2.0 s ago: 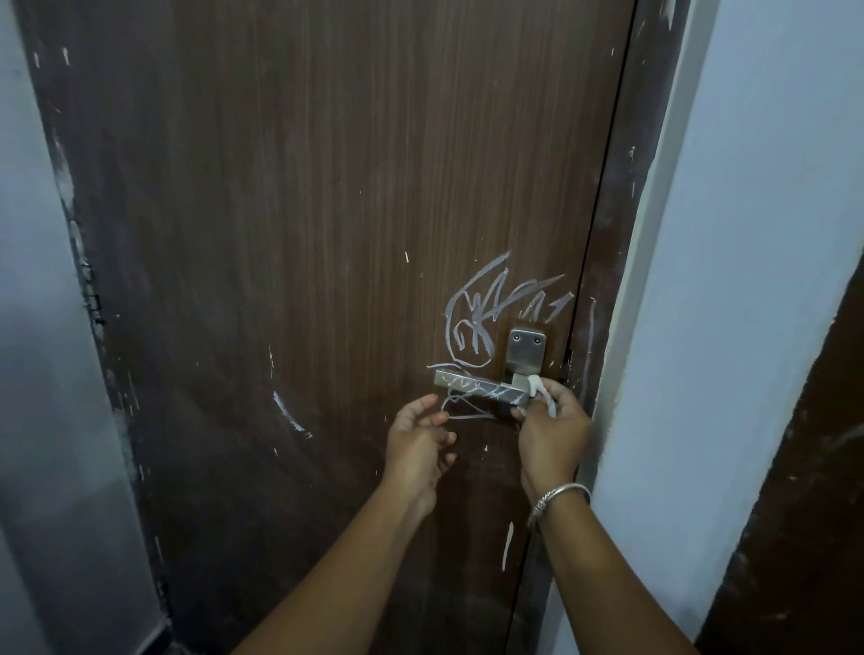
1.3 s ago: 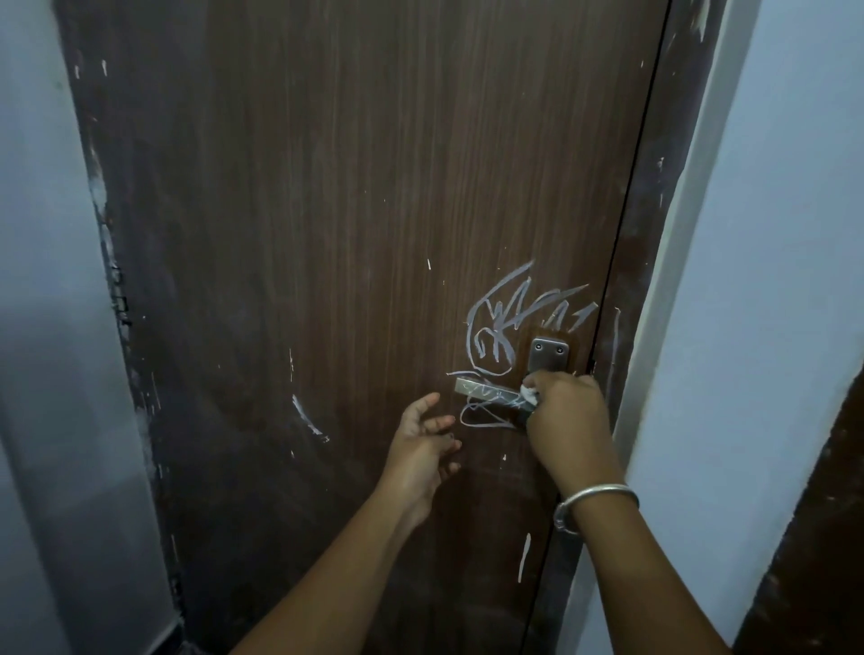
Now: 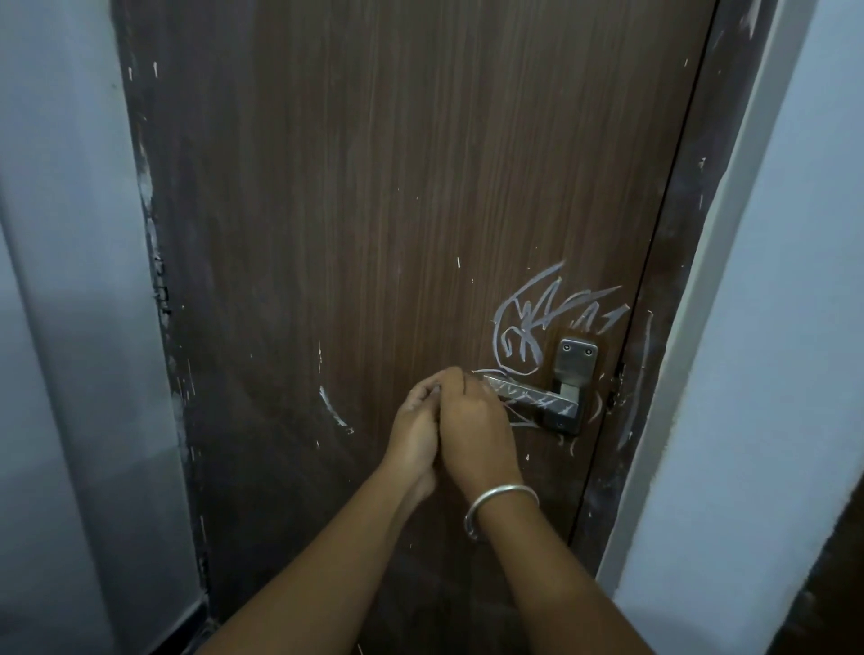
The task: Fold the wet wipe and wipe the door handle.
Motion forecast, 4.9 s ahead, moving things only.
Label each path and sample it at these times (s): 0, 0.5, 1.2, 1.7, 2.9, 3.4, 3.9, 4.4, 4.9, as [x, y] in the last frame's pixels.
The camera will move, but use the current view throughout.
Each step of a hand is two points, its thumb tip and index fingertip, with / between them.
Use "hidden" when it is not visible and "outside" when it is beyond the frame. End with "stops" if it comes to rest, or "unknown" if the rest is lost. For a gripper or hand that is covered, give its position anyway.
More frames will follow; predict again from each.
white wet wipe: hidden [475, 382] [478, 410] [488, 405] [507, 413] [553, 428] [556, 433] [572, 434] [581, 411]
left hand: [444, 391]/[455, 374] [471, 382]/[477, 363] [470, 408]/[487, 399] [470, 394]/[488, 354] [472, 422]/[499, 366] [468, 430]/[499, 364] [480, 423]/[502, 364] [473, 428]/[500, 365] [472, 427]/[500, 363]
right hand: [441, 404]/[438, 389] [473, 465]/[468, 460] [475, 446]/[473, 431] [483, 402]/[485, 386] [506, 403]/[505, 391] [552, 419]/[547, 409] [552, 423]/[545, 410] [569, 432]/[581, 418] [577, 422]/[585, 409]

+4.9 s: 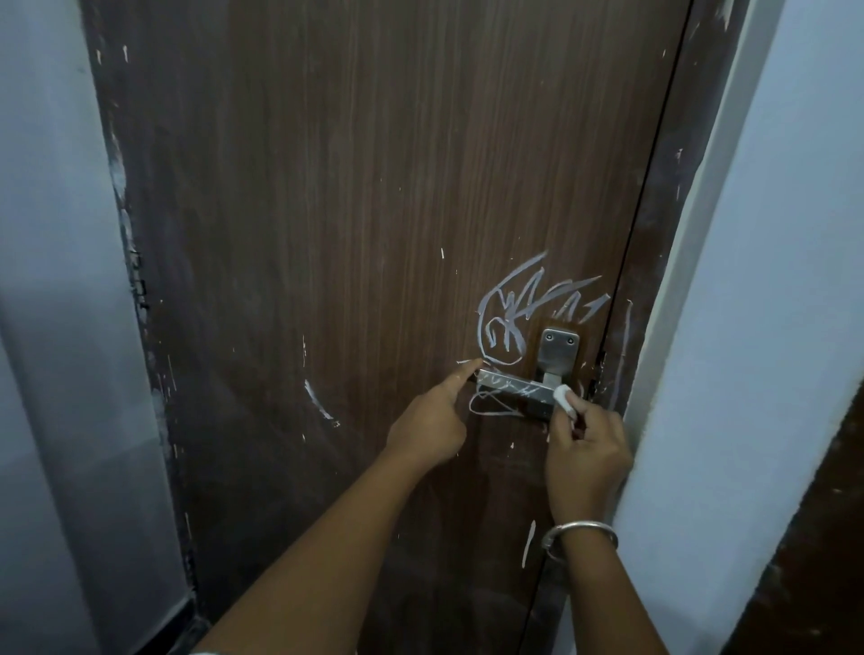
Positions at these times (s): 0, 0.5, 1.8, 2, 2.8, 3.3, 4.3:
white wet wipe: [563, 398] [540, 398] [541, 395] [529, 399] [524, 397] [508, 391] [487, 383]
right hand: [559, 409]/[566, 396] [534, 410]/[541, 400] [534, 403]/[541, 390] [525, 407]/[531, 391] [518, 409]/[525, 390] [505, 403]/[508, 386] [495, 399]/[494, 383]

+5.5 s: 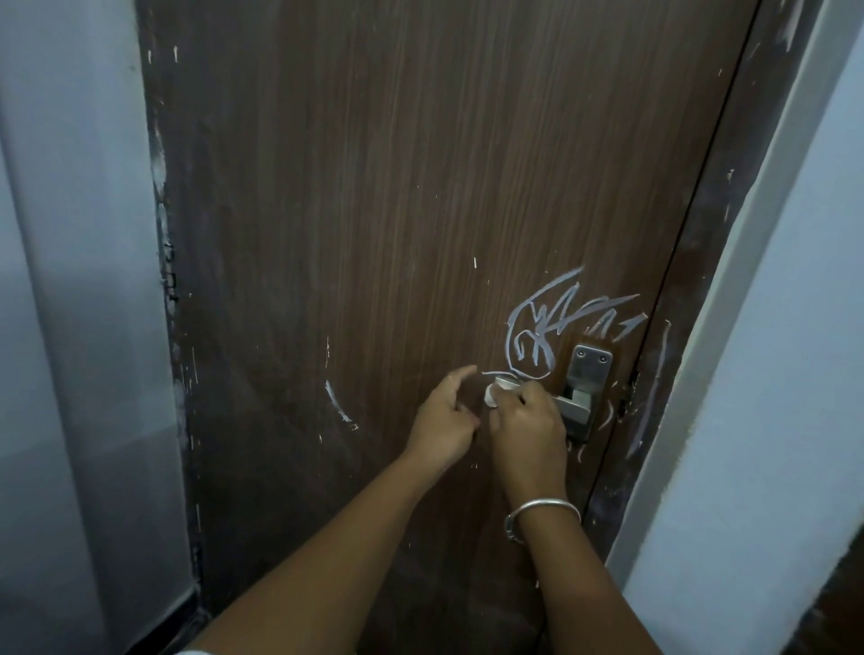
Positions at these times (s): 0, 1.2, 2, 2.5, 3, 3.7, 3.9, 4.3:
white wet wipe: [499, 389] [544, 379] [502, 370] [510, 369] [521, 375] [537, 383] [541, 386] [550, 384]
left hand: [463, 422]/[477, 368] [517, 432]/[502, 365] [496, 441]/[481, 359] [502, 444]/[490, 359] [509, 444]/[500, 363] [505, 458]/[517, 371] [503, 462]/[518, 375] [497, 463]/[522, 378]
right hand: [500, 416]/[501, 403] [547, 375]/[550, 372] [513, 365]/[516, 389] [513, 365]/[500, 357] [508, 367]/[512, 394] [551, 391]/[545, 396] [552, 387]/[536, 375] [565, 384]/[550, 369]

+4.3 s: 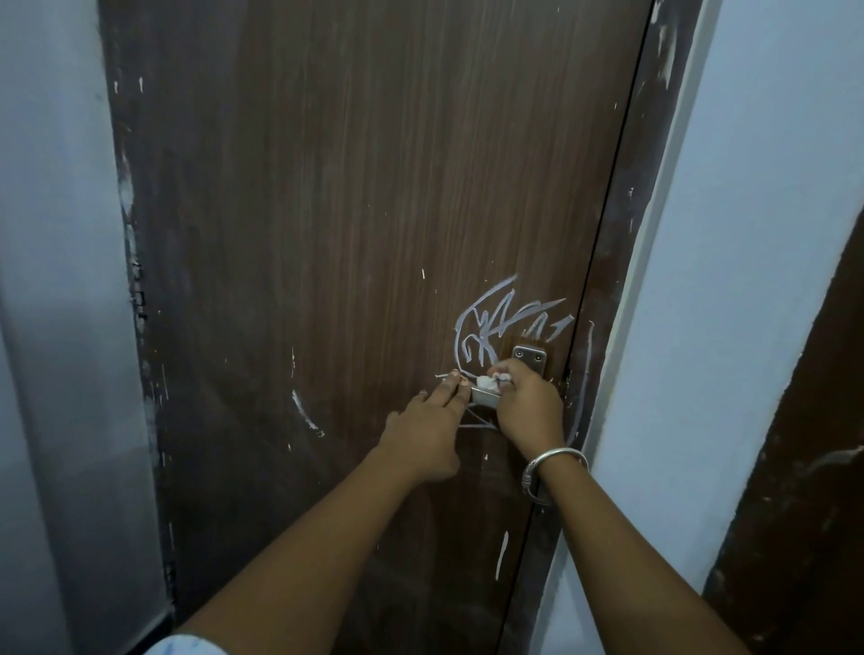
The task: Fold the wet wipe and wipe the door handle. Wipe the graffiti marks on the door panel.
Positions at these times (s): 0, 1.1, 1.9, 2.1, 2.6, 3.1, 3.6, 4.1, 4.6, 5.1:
white wet wipe: [491, 382] [450, 262] [478, 242] [458, 253] [524, 267] [537, 257] [598, 262] [611, 262] [611, 277] [585, 291]
left hand: [444, 457]/[467, 378] [417, 341]/[428, 269] [407, 311]/[422, 240] [423, 322]/[444, 250] [454, 330]/[468, 257] [467, 323]/[487, 250] [482, 327]/[491, 254] [479, 330]/[490, 255] [473, 333]/[490, 257] [457, 340]/[466, 267]
right hand: [504, 382]/[491, 368] [440, 329]/[438, 275] [438, 309]/[469, 245] [431, 321]/[451, 255] [463, 331]/[514, 270] [478, 320]/[530, 254] [511, 308]/[592, 258] [513, 301]/[613, 263] [518, 318]/[599, 272] [504, 334]/[575, 284]

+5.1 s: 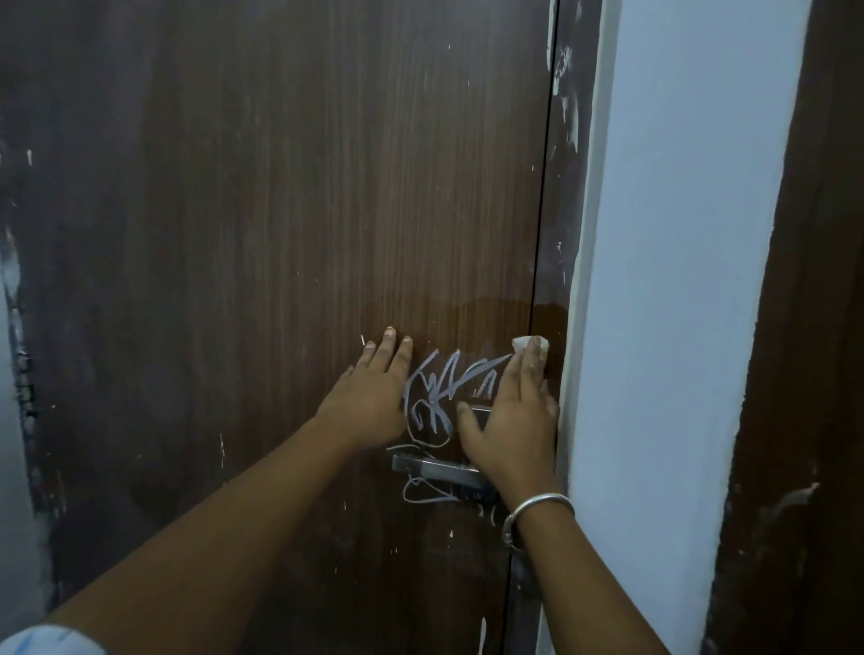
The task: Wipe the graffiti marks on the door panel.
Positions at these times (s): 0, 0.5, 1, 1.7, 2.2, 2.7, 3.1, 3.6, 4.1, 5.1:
white wet wipe: [531, 346] [489, 349] [485, 349] [432, 349] [376, 351] [391, 372] [423, 373] [480, 373] [531, 372] [546, 382]
left hand: [405, 410]/[407, 330] [395, 420]/[404, 339] [372, 426]/[390, 345] [360, 424]/[374, 348] [351, 424]/[362, 345] [352, 433]/[375, 355] [374, 442]/[389, 364] [402, 441]/[416, 364] [409, 446]/[431, 362] [416, 457]/[438, 375]
right hand: [454, 398]/[520, 339] [440, 420]/[477, 350] [415, 410]/[475, 347] [370, 423]/[416, 350] [341, 445]/[349, 352] [347, 453]/[374, 372] [366, 438]/[414, 370] [403, 426]/[469, 365] [446, 426]/[520, 367] [465, 426]/[536, 383]

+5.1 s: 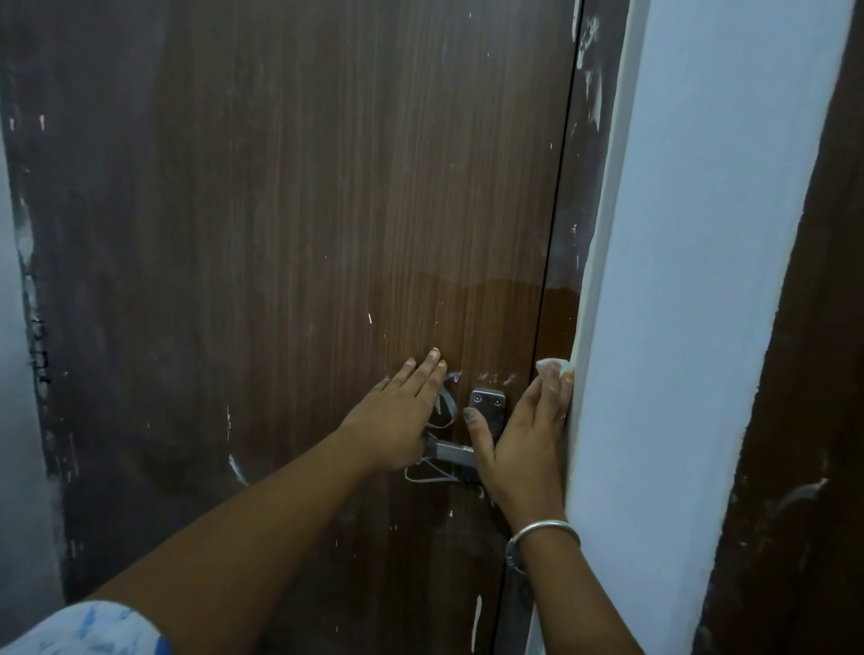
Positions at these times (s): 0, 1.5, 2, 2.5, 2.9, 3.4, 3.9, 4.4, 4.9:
white wet wipe: [553, 366] [496, 374] [453, 371] [432, 370] [422, 370] [399, 374] [399, 379] [393, 381] [384, 407]
left hand: [419, 436]/[444, 356] [418, 418]/[399, 345] [409, 421]/[388, 334] [393, 416]/[391, 333] [366, 401]/[390, 334] [361, 399]/[389, 336] [377, 376]/[393, 325] [362, 385]/[390, 334] [367, 392]/[387, 341]
right hand: [469, 407]/[543, 367] [444, 419]/[480, 383] [420, 411]/[435, 372] [409, 417]/[419, 380] [379, 434]/[406, 379] [347, 437]/[359, 373] [357, 442]/[358, 381] [347, 444]/[358, 379] [323, 449]/[344, 394]

